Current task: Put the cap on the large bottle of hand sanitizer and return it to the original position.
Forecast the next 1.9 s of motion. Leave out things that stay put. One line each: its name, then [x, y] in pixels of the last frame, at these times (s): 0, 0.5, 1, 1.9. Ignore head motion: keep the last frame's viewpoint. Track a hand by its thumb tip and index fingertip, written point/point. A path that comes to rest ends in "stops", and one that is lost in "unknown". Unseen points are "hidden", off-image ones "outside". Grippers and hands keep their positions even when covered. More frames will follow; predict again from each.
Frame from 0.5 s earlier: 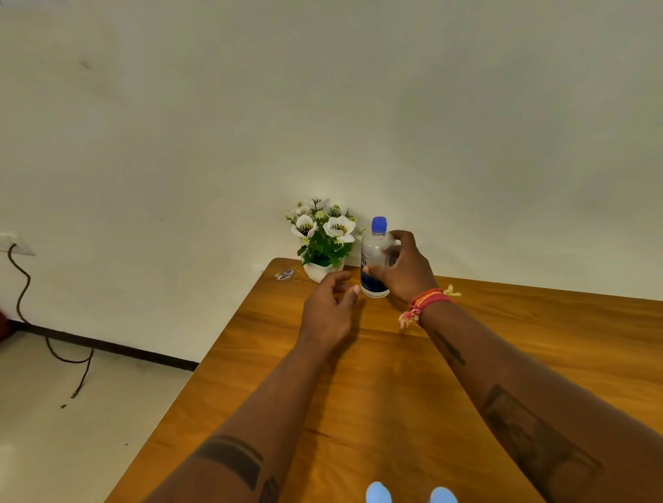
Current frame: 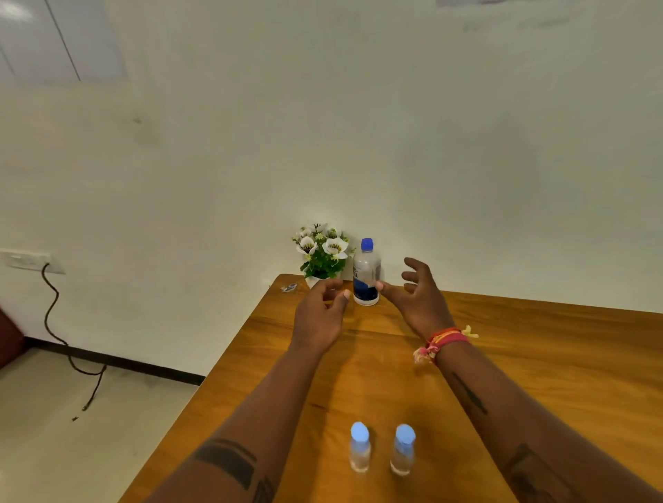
small clear bottle with light blue cap: [359, 448] [359, 448] [389, 439] [585, 300]
small clear bottle with light blue cap: [403, 450] [403, 450] [435, 443] [638, 313]
left hand: [346, 290]/[341, 280] [359, 419]/[356, 398] [403, 463]/[399, 433] [601, 297]/[592, 286]
right hand: [378, 281]/[405, 259] [418, 419]/[398, 393] [424, 475]/[431, 449] [638, 313]/[648, 313]

